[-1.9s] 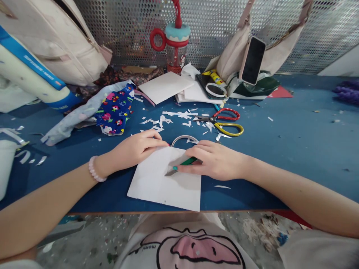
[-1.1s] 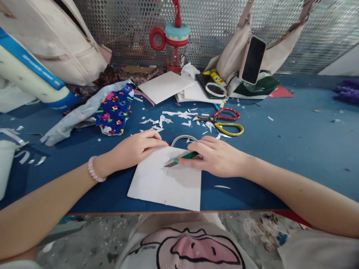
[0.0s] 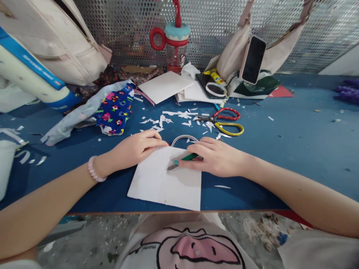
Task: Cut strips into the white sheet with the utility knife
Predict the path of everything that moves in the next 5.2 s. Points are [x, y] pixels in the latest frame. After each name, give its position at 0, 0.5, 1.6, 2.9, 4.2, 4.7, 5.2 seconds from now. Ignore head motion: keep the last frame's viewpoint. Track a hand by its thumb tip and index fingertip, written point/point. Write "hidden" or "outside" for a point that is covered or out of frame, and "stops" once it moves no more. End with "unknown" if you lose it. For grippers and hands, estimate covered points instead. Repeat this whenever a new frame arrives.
green utility knife: [184, 160] [185, 157] [186, 151] [187, 150] [185, 150] [186, 148] [184, 147]
right hand: [188, 162]/[179, 160] [191, 156]/[177, 155] [195, 150]/[180, 152] [197, 149]/[182, 153] [200, 147]/[179, 153] [199, 147]/[178, 152] [197, 147]/[177, 149]

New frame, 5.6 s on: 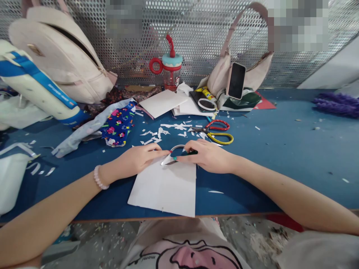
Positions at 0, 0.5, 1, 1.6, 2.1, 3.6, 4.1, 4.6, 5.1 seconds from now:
green utility knife: [182, 156] [182, 158] [182, 156] [182, 153] [183, 149] [182, 160] [183, 152] stops
right hand: [193, 155]/[175, 159] [194, 156]/[177, 162] [194, 154]/[175, 158] [193, 152]/[175, 154] [193, 150]/[177, 149] [192, 157]/[176, 162] [192, 151]/[179, 154] stops

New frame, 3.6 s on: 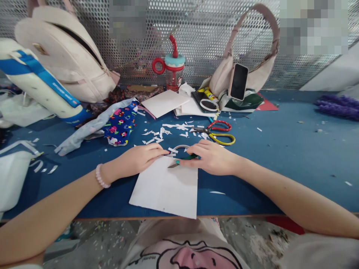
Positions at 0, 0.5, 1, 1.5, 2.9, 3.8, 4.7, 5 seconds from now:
white sheet: [167, 185] [167, 185] [167, 185] [167, 185] [177, 166] [184, 141] [191, 143] [191, 143]
green utility knife: [184, 160] [185, 152] [184, 151] [184, 151] [190, 138] [194, 130] [187, 140] [188, 140]
left hand: [161, 156]/[170, 154] [159, 155]/[168, 155] [160, 156]/[167, 158] [160, 156]/[167, 158] [164, 144]/[163, 139] [174, 147]/[165, 124] [178, 153]/[179, 144] [179, 153]/[179, 145]
right hand: [193, 158]/[178, 162] [194, 151]/[180, 154] [194, 151]/[180, 153] [193, 151]/[179, 153] [198, 141]/[184, 138] [203, 131]/[189, 128] [195, 140]/[184, 139] [196, 140]/[184, 139]

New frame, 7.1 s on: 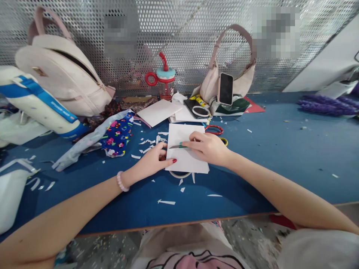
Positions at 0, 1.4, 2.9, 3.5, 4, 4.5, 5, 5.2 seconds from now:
white sheet: [187, 149] [187, 149] [188, 149] [186, 169] stops

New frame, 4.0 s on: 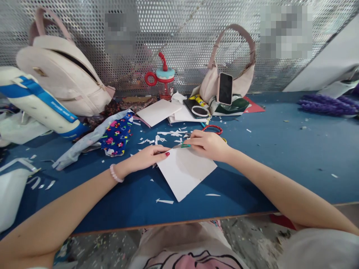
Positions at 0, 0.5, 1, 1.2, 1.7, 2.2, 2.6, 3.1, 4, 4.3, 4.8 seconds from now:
white sheet: [186, 169] [186, 170] [186, 170] [185, 170] [185, 169] [185, 170] [185, 170] [184, 169] [180, 168] [179, 165] [181, 169]
green utility knife: [186, 146] [186, 147] [187, 149] [187, 150] [188, 151] [189, 152] [189, 153] [191, 153] [187, 141] [189, 146] [188, 151]
left hand: [172, 156]/[171, 156] [173, 156]/[173, 155] [173, 157]/[174, 153] [173, 156]/[174, 153] [173, 156]/[173, 153] [172, 156]/[171, 155] [172, 156]/[173, 154] [169, 156]/[172, 151] [172, 174]/[176, 173] [165, 169]/[170, 175] [161, 184]/[166, 167]
right hand: [192, 143]/[182, 144] [193, 143]/[183, 146] [192, 146]/[183, 148] [192, 147]/[183, 151] [192, 147]/[183, 150] [193, 148]/[184, 152] [193, 149]/[184, 153] [194, 150]/[188, 152] [190, 142]/[181, 143] [194, 144]/[185, 146] [191, 149]/[185, 153]

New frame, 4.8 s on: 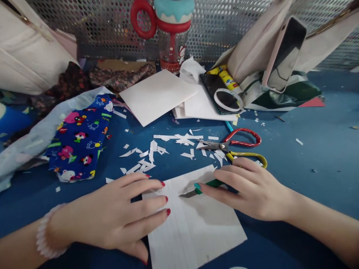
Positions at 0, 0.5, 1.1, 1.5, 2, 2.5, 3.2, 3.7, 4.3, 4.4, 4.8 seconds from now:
left hand: [154, 258]/[164, 215] [157, 248]/[163, 212] [160, 242]/[163, 213] [158, 241]/[164, 215] [159, 240]/[163, 215] stops

